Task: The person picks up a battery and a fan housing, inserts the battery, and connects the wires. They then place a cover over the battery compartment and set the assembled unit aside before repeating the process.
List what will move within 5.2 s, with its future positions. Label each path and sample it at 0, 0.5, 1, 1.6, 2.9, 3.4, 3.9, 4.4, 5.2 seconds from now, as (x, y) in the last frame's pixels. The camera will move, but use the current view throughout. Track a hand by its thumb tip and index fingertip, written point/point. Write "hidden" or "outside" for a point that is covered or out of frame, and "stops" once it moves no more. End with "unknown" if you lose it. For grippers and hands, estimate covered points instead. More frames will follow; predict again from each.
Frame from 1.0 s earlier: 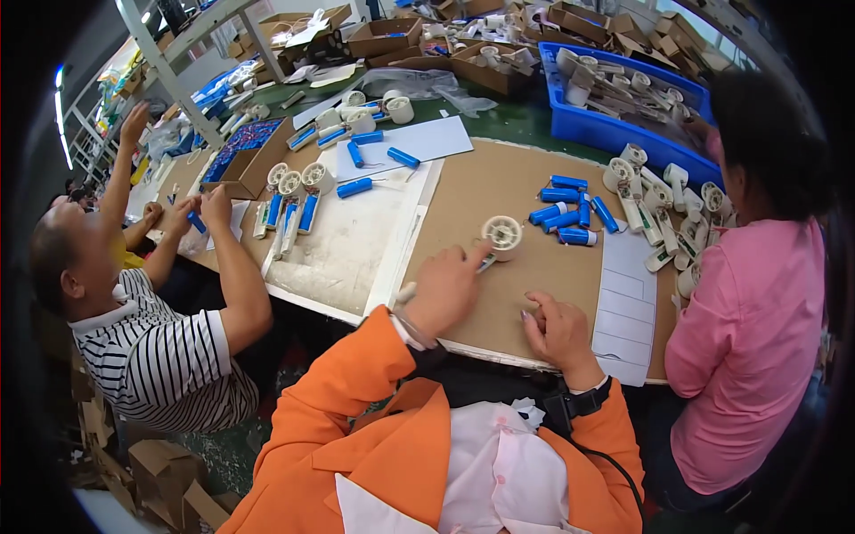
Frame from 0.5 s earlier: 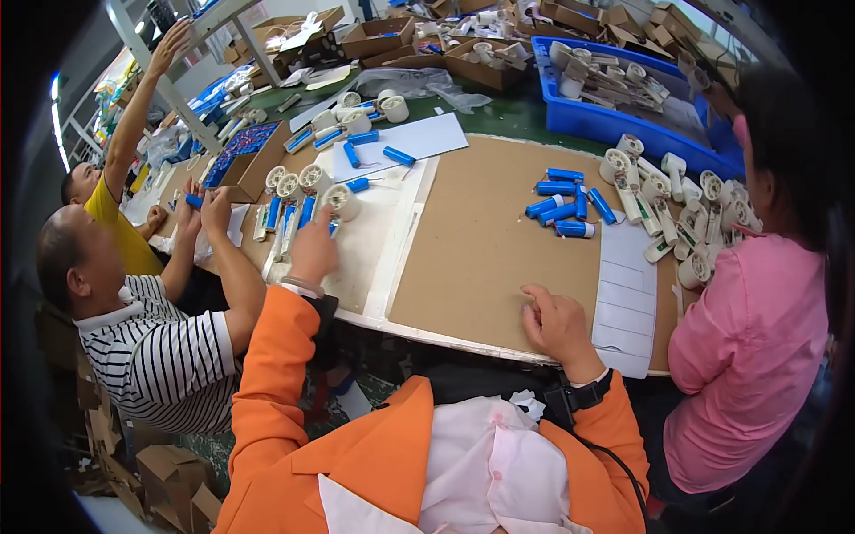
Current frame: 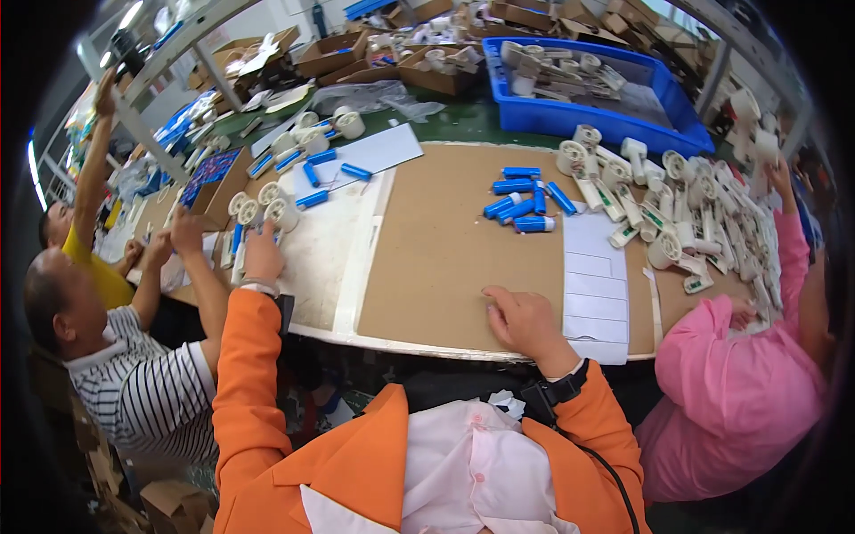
bunch of three blue batteries: (329, 168) (329, 168) (330, 166) (381, 187) (456, 204) (507, 200) stops
white fan housing: (672, 250) (672, 250) (672, 250) (672, 250) (672, 250) (672, 250) (667, 252) (644, 252) (561, 221)
left hand: (270, 250)/(270, 221) (310, 210)/(311, 187) (318, 175)/(313, 154) (372, 186)/(375, 174) (435, 235)/(457, 170) (499, 232)/(498, 177) (463, 206)/(467, 186) (466, 213)/(472, 198) (509, 270)/(518, 242)
right hand: (491, 307)/(487, 293) (491, 308)/(489, 300) (492, 309)/(490, 304) (493, 309)/(490, 305) (484, 307)/(484, 302) (487, 310)/(489, 304) (663, 264)/(683, 248) (651, 270)/(665, 257) (547, 254)/(566, 234)

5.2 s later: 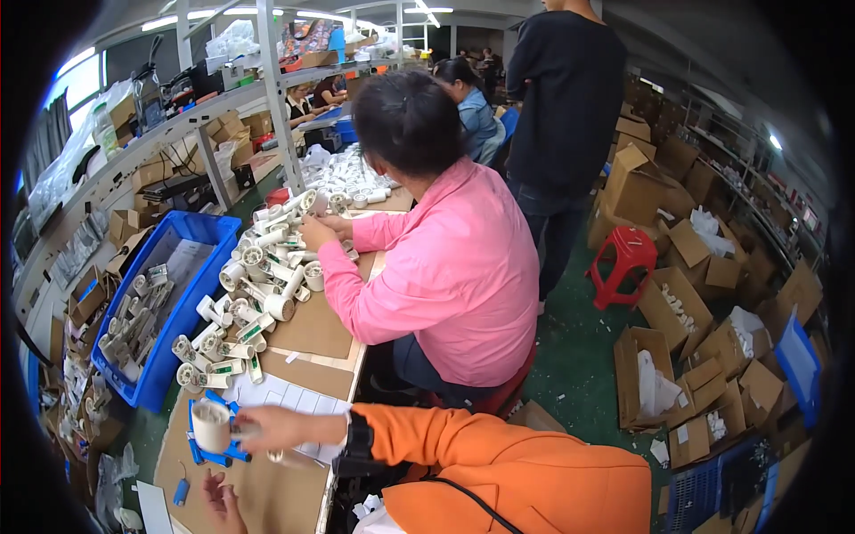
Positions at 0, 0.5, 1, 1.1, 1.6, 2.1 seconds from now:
white fan housing: (222, 429) (226, 469) (253, 479) stops
white battery compartment cover: (287, 459) (280, 507) (264, 514) (263, 518) (287, 526) (276, 515)
left hand: (251, 488)/(232, 470) (287, 505)/(254, 483) (279, 510)/(251, 499) (276, 511)/(252, 501) (275, 515)/(255, 506) (293, 508)/(264, 498)
right hand: (247, 449)/(238, 423) (248, 494)/(233, 476) (293, 504)/(259, 467) (300, 509)/(263, 475) (305, 503)/(275, 474) (278, 450)/(258, 429)

